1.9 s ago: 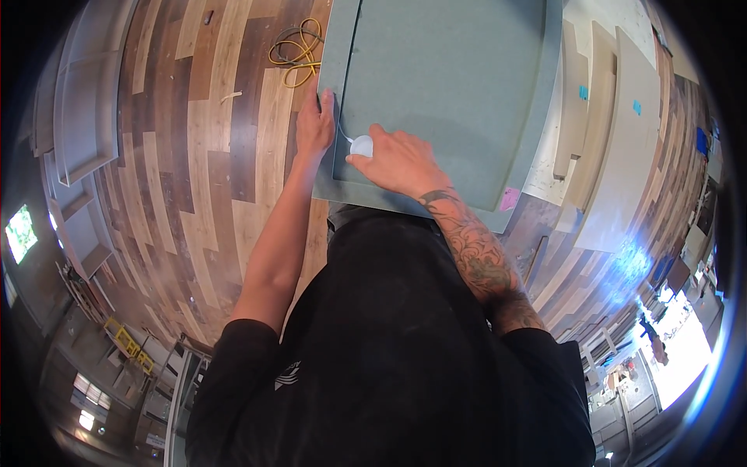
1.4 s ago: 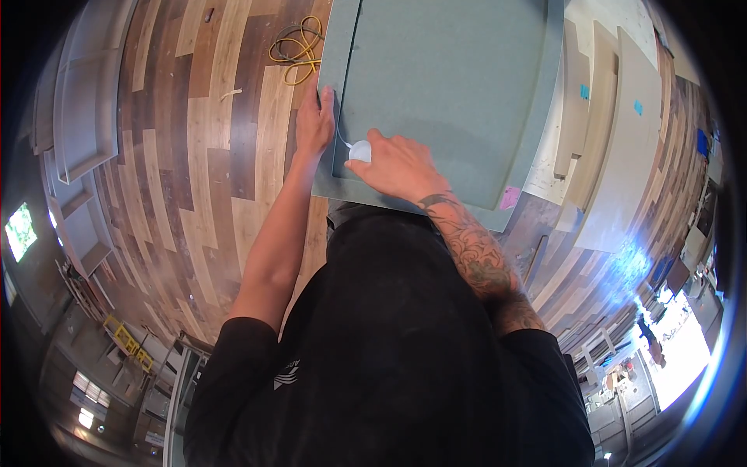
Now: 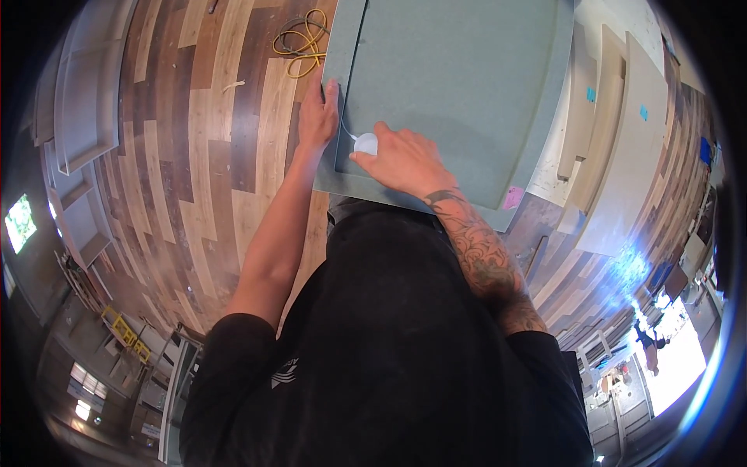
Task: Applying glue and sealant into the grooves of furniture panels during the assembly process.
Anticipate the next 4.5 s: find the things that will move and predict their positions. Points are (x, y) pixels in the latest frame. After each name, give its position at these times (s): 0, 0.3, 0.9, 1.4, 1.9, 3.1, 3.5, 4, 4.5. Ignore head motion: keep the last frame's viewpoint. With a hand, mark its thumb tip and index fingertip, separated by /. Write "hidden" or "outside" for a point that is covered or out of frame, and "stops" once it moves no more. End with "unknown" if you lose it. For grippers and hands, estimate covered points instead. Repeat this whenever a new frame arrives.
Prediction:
white plastic glue bottle with thin nozzle: (368, 145) (369, 149) (367, 155) (365, 158) (364, 163) (363, 174) (363, 176) stops
right hand: (357, 156)/(384, 142) (358, 160)/(384, 147) (356, 165)/(381, 152) (356, 170)/(379, 154) (356, 174)/(378, 158) (356, 184)/(378, 169) (356, 187)/(377, 171) (358, 193)/(376, 174) (367, 193)/(378, 171)

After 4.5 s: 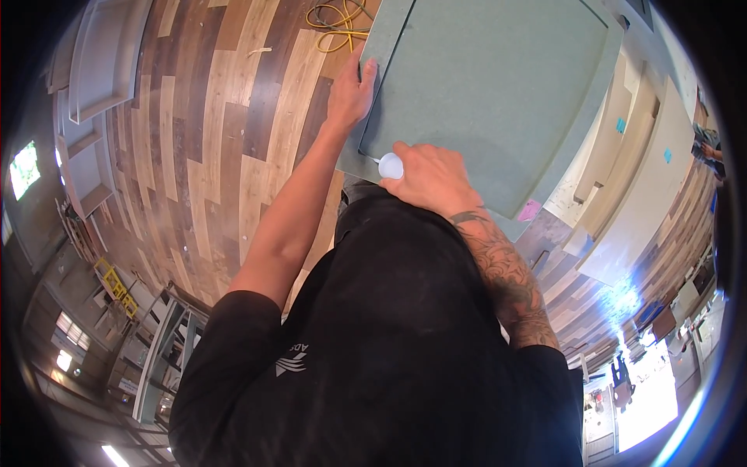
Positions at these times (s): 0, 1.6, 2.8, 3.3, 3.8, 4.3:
white plastic glue bottle with thin nozzle: (392, 167) (390, 153) (412, 144) (401, 162) stops
right hand: (391, 181)/(404, 161) (397, 166)/(393, 139) (411, 160)/(415, 132) (401, 177)/(402, 149) stops

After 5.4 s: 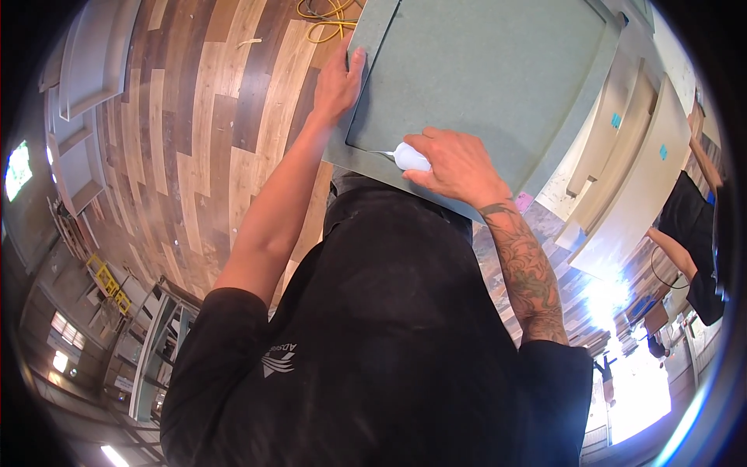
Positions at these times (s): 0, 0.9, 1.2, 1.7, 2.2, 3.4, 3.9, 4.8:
white plastic glue bottle with thin nozzle: (412, 159) (426, 165) (429, 166) (437, 171) (444, 175) (439, 170) (444, 173) (447, 175)
right hand: (412, 173)/(413, 143) (428, 179)/(427, 149) (430, 181)/(430, 153) (436, 185)/(438, 156) (442, 188)/(446, 160) (437, 185)/(441, 157) (442, 187)/(445, 159) (445, 188)/(449, 160)

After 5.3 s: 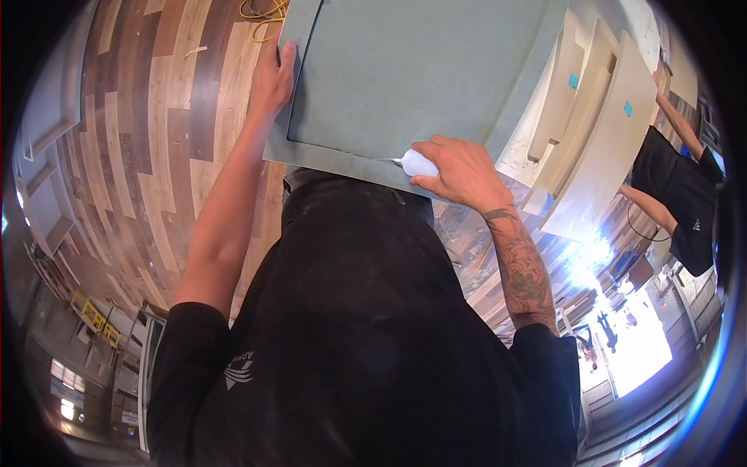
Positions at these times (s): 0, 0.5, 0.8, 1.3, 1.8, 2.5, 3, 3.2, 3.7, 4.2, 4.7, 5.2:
white plastic glue bottle with thin nozzle: (420, 166) (427, 167) (430, 169) (448, 179) (466, 180) (416, 172) (411, 175) (418, 177) (429, 182) (441, 185) (449, 188) (458, 190)
right hand: (419, 179)/(420, 150) (426, 181)/(427, 151) (429, 182)/(433, 158) (445, 193)/(446, 162) (460, 196)/(466, 163) (411, 187)/(418, 153) (409, 189)/(413, 158) (417, 191)/(419, 160) (427, 196)/(429, 163) (439, 200)/(442, 168) (447, 202)/(449, 170) (456, 205)/(456, 172)

